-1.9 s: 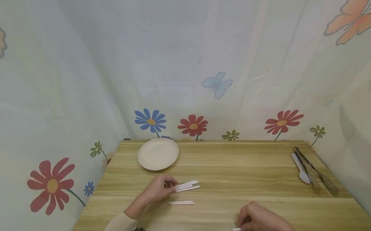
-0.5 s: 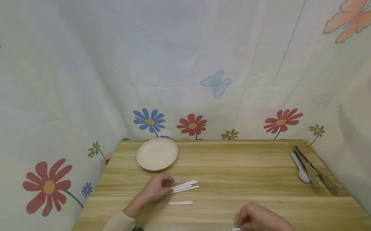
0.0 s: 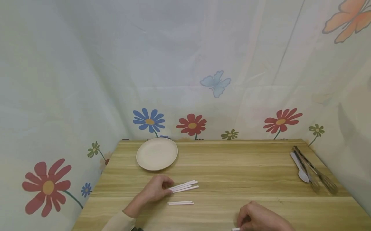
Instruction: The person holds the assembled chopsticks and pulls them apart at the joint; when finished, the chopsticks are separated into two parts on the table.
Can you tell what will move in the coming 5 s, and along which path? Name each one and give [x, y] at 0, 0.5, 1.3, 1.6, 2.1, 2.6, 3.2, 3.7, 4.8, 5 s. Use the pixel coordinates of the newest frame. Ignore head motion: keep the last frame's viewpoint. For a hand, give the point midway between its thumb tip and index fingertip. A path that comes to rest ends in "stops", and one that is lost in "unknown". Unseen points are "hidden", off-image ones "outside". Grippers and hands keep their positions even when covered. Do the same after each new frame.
white chopstick handle half: [186, 184] [186, 184] [186, 183] [186, 184] [186, 185] [186, 186] [186, 185] [187, 185] [196, 181] [197, 181]
white chopstick tip half: hidden [171, 189] [171, 188] [171, 189] [172, 190] [172, 190] [172, 189] [173, 188] [181, 183] [183, 182]
left hand: [170, 187] [169, 187] [169, 187] [169, 188] [169, 189] [168, 189] [168, 188] [170, 186] [178, 181] [179, 181]
right hand: [234, 227] [234, 227] [234, 227] [234, 227] [234, 227] [234, 227] [234, 226] [233, 222] [225, 198] [224, 195]

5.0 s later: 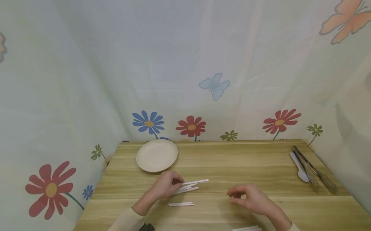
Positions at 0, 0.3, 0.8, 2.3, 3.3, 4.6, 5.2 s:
white chopstick handle half: [197, 182] [200, 182] [207, 184] [212, 186] [236, 176] [237, 186] [235, 191]
white chopstick tip half: [183, 184] [187, 183] [192, 184] [200, 185] hidden [185, 182] [187, 185]
left hand: [179, 182] [182, 181] [187, 182] [195, 184] unknown
right hand: [224, 196] [221, 191] [219, 185] [208, 184] [232, 175] [233, 186] [231, 190]

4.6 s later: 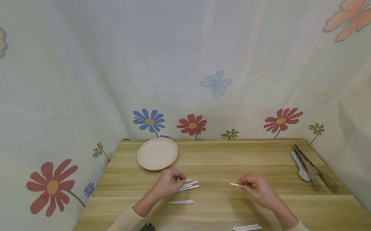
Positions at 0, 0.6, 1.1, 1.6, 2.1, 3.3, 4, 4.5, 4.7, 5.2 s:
white chopstick handle half: [237, 185] [236, 189] [235, 195] [235, 201] [236, 206] [236, 213] [236, 216] [236, 217] stops
white chopstick tip half: [185, 180] [188, 183] [189, 186] [189, 190] [190, 193] [187, 196] [186, 198] stops
left hand: [182, 179] [184, 182] [184, 184] [185, 188] [185, 191] [182, 194] [180, 196] stops
right hand: [234, 184] [232, 189] [231, 194] [232, 200] [232, 204] [233, 211] [232, 214] [233, 216] stops

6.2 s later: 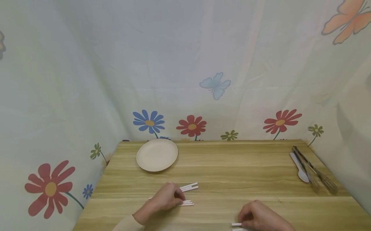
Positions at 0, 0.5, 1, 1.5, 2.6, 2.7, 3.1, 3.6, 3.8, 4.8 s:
left hand: [180, 199] [179, 195] [176, 192] [171, 187] [167, 188] stops

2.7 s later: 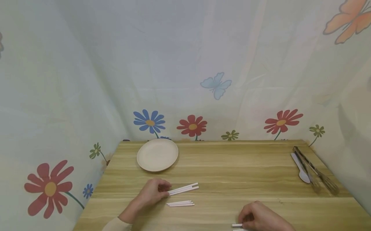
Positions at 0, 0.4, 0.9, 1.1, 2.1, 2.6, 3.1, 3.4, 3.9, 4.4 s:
white chopstick handle half: [237, 225] [237, 225] [236, 225] [236, 225] [237, 225] [237, 226] [238, 226] [245, 227] stops
right hand: [235, 222] [235, 222] [235, 222] [235, 222] [236, 223] [235, 223] [235, 222] [235, 220] [234, 215] [231, 205]

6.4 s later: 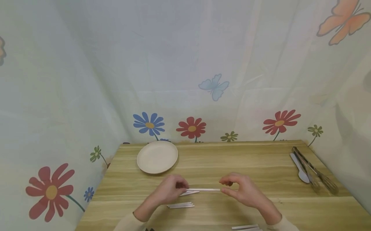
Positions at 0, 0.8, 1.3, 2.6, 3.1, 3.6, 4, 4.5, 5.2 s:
white chopstick handle half: [209, 190] [212, 190] [212, 191] [212, 193] [212, 193] [241, 182] [234, 186] [234, 188] [235, 192]
white chopstick tip half: [191, 189] [196, 189] [199, 190] [200, 191] [200, 191] [176, 182] [182, 180] [182, 182] [183, 185]
left hand: [184, 187] [191, 187] [194, 188] [196, 189] [195, 189] [171, 179] [176, 179] [176, 181] [177, 183]
right hand: [216, 185] [210, 186] [211, 187] [209, 191] [210, 191] [235, 181] [230, 184] [229, 187] [229, 190]

